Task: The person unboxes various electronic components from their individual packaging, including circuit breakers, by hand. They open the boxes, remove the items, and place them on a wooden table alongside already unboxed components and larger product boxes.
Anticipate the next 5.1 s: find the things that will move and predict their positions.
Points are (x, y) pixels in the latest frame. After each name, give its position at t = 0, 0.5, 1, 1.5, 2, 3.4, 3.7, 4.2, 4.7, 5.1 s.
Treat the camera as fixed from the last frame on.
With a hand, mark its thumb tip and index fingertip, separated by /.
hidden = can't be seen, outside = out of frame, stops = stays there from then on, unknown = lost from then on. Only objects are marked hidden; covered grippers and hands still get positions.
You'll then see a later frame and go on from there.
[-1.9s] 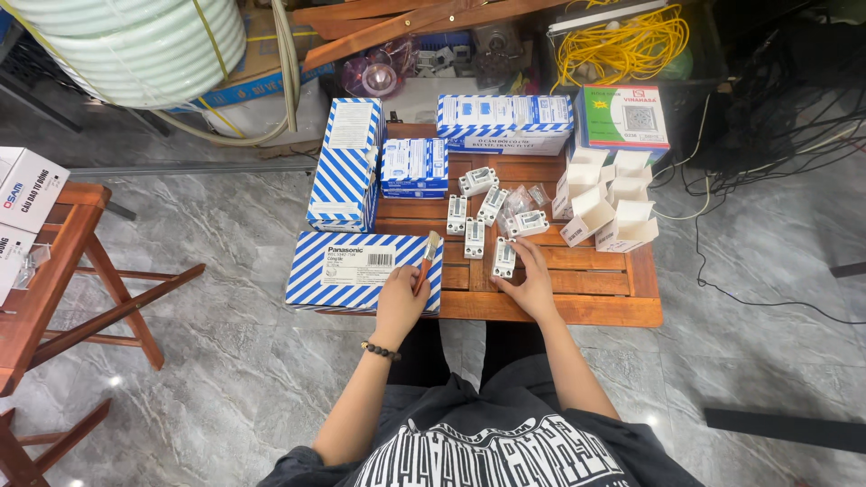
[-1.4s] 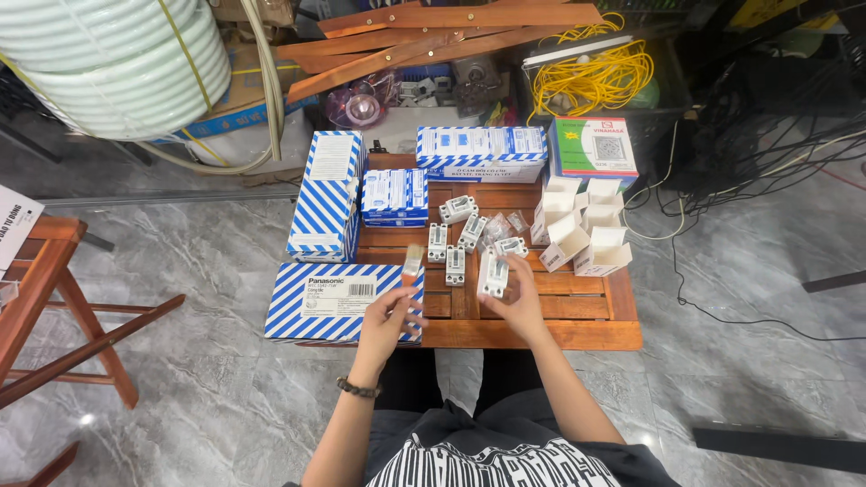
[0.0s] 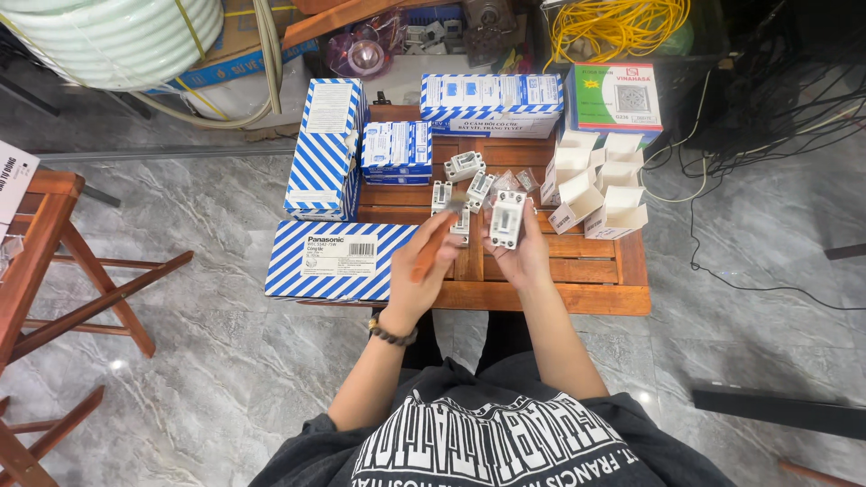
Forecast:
small paintbrush with orange handle: (436, 241) (477, 273) (472, 272) (461, 267) (432, 229) (434, 233) (440, 243) (442, 241) (426, 233) (457, 255)
white circuit breaker: (506, 219) (506, 219) (501, 219) (502, 221) (501, 224) (497, 238) (496, 243) (497, 249) (506, 239) (510, 237)
left hand: (453, 245)/(452, 217) (489, 264)/(497, 253) (489, 258)/(494, 252) (478, 257)/(482, 262) (448, 215)/(455, 226) (446, 227)/(465, 236) (447, 233)/(465, 245) (444, 227)/(463, 236) (440, 233)/(450, 227) (478, 254)/(474, 262)
right hand: (527, 199)/(495, 197) (527, 200)/(490, 197) (521, 201)/(490, 199) (520, 200)/(484, 199) (521, 203)/(492, 206) (516, 222)/(494, 223) (515, 229)/(494, 223) (511, 239)/(488, 225) (523, 229)/(491, 219) (531, 212)/(501, 215)

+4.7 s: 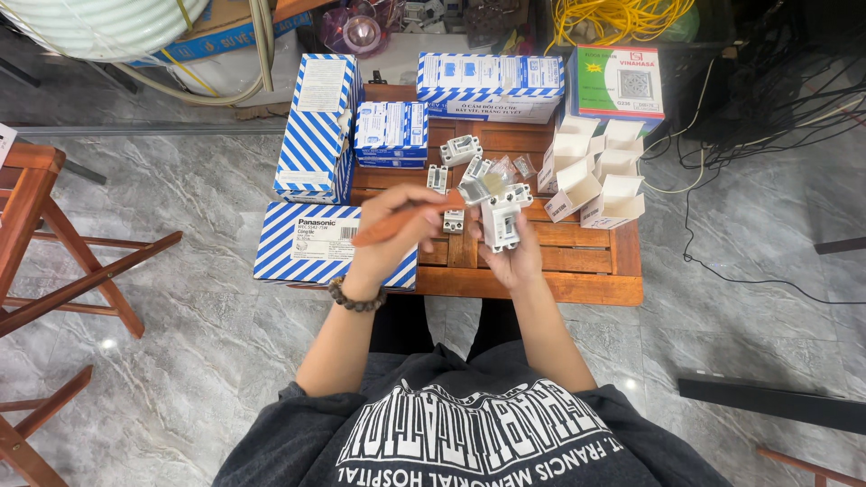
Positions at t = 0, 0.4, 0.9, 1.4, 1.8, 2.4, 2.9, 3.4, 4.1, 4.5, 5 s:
small paintbrush with orange handle: (419, 214) (450, 237) (449, 238) (465, 270) (461, 268) (449, 273) (440, 268) (442, 233) (445, 260) (459, 263) (461, 280)
white circuit breaker: (501, 223) (505, 221) (507, 214) (504, 200) (508, 195) (508, 202) (506, 203) (490, 215) (498, 216) stops
left hand: (433, 214)/(444, 208) (472, 236)/(468, 245) (465, 231)/(465, 245) (478, 255)/(483, 252) (468, 256)/(479, 257) (459, 256)/(472, 260) (453, 254)/(461, 259) (465, 232)/(464, 235) (467, 247)/(463, 259) (480, 255)/(472, 265) (484, 265)/(468, 287)
right hand: (519, 213)/(487, 202) (527, 196)/(496, 198) (532, 194)/(498, 196) (530, 198)/(521, 184) (541, 192)/(532, 179) (514, 196)/(509, 189) (522, 192)/(497, 193) (509, 199)/(492, 197) (511, 199)/(496, 196) stops

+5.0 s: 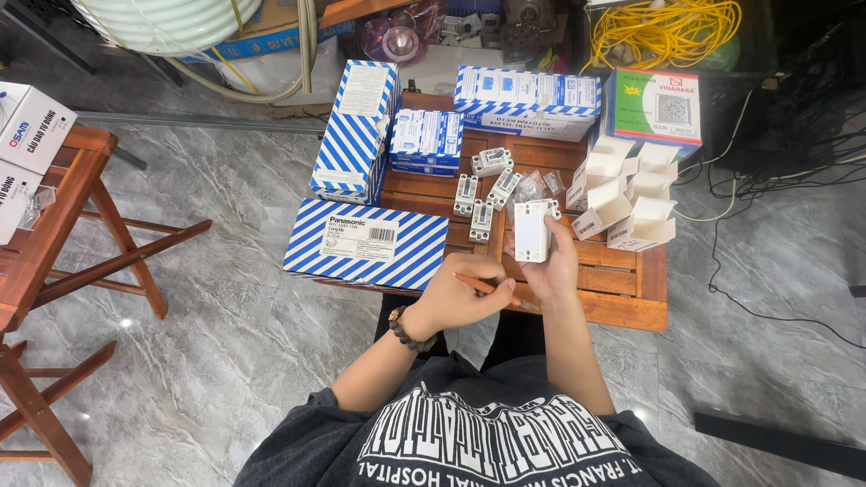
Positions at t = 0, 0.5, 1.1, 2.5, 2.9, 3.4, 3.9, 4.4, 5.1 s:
small paintbrush with orange handle: (490, 289) (484, 261) (474, 270) (469, 247) (487, 248) (489, 262) (475, 254) (478, 247) (469, 263)
left hand: (515, 277)/(496, 297) (507, 255)/(506, 264) (496, 253)/(495, 267) (488, 232)/(484, 253) (496, 237)/(504, 248) (497, 248)/(501, 268) (484, 242)/(494, 246) (488, 239)/(492, 251) (474, 243)/(483, 262)
right hand: (546, 214)/(531, 211) (540, 218)/(529, 213) (541, 218)/(527, 214) (550, 213)/(538, 209) (543, 217)/(534, 205) (544, 221)/(536, 209) (560, 209)/(529, 210) (553, 214)/(527, 217) (531, 235)/(525, 224)

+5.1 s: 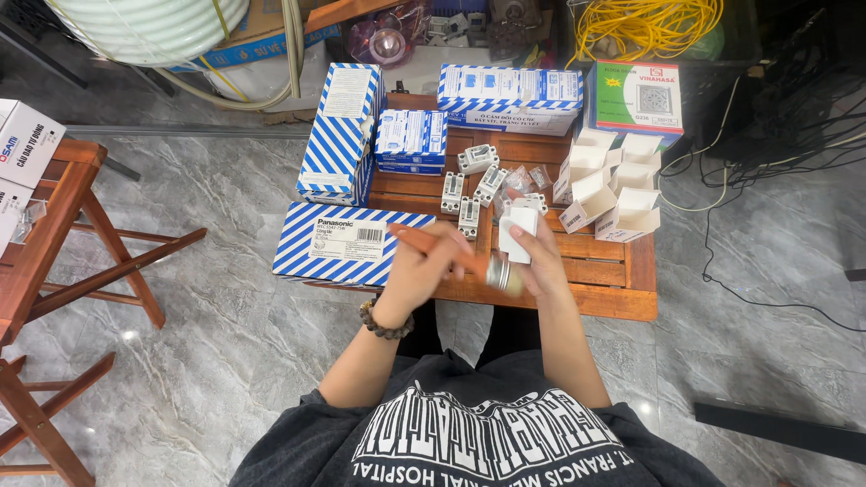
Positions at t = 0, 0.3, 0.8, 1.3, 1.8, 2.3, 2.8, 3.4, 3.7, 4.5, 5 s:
small paintbrush with orange handle: (453, 254) (445, 222) (437, 267) (482, 235) (475, 220) (478, 221) (479, 225) (481, 230) stops
white circuit breaker: (518, 233) (512, 231) (523, 224) (518, 227) (502, 222) (504, 226) (504, 231) (505, 235) stops
left hand: (457, 234)/(468, 253) (450, 206)/(461, 213) (454, 235)/(456, 266) (514, 268)/(502, 189) (510, 262)/(505, 187) (507, 264)/(506, 190) (507, 270)/(507, 196) (506, 275)/(505, 199) (507, 281)/(506, 203) (510, 279)/(510, 201) (513, 274)/(510, 191)
right hand: (516, 226)/(510, 214) (520, 222)/(507, 214) (543, 207)/(508, 200) (545, 203)/(493, 203) (500, 263)/(538, 184) (496, 271)/(500, 205) (502, 267)/(501, 214) (504, 268)/(504, 227) (505, 270)/(508, 229) (512, 270)/(516, 235) (511, 267)/(509, 230)

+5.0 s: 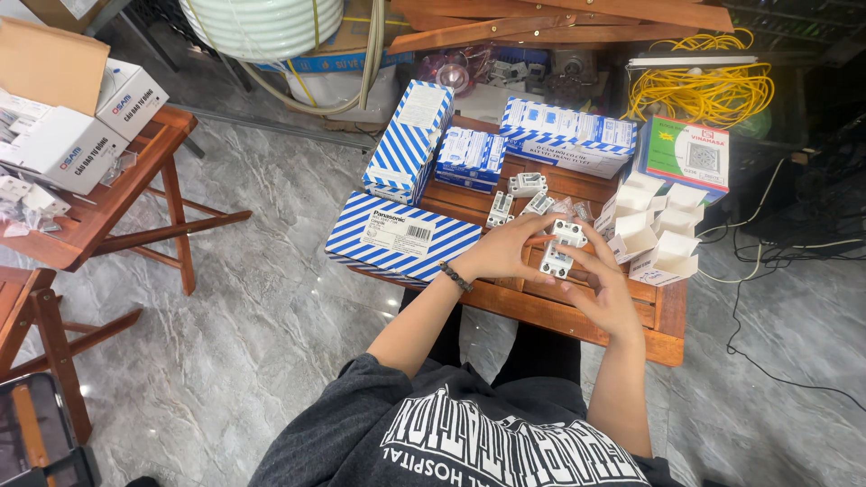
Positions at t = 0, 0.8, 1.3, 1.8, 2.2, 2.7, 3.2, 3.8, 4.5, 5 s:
left hand: (558, 287)/(566, 212) (564, 287)/(569, 215) (563, 287)/(570, 217) (566, 291)/(580, 221) (568, 289)/(584, 220) (565, 285)/(582, 221) (563, 284)/(577, 213) (552, 284)/(563, 219) stops
right hand: (557, 282)/(561, 246) (564, 257)/(563, 236) (565, 257)/(568, 238) (565, 263)/(601, 224) (570, 262)/(602, 227) (571, 254)/(598, 227) (549, 274)/(578, 225) (548, 265)/(563, 232) stops

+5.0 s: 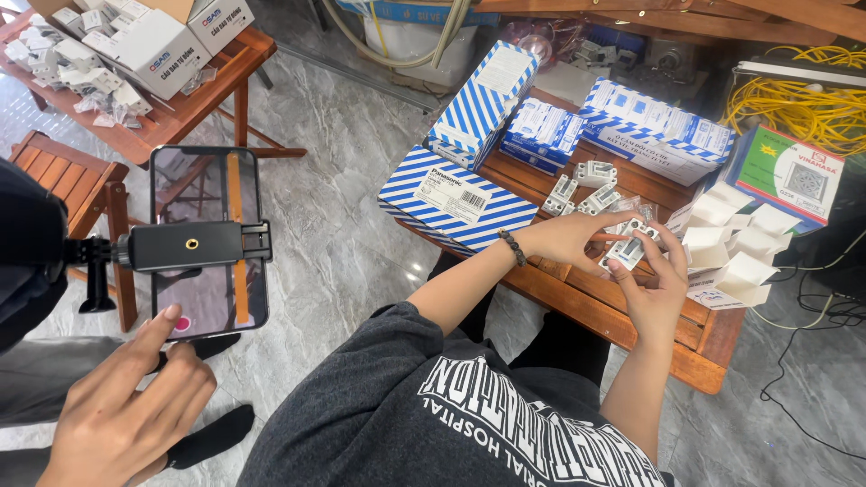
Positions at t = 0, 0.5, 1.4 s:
white circuit breaker: (629, 248) (632, 246) (650, 247)
left hand: (610, 279)/(640, 215) (613, 279)/(647, 211) (530, 334)/(536, 321)
right hand: (613, 257)/(638, 230) (616, 256)/(643, 228) (629, 255)/(655, 237)

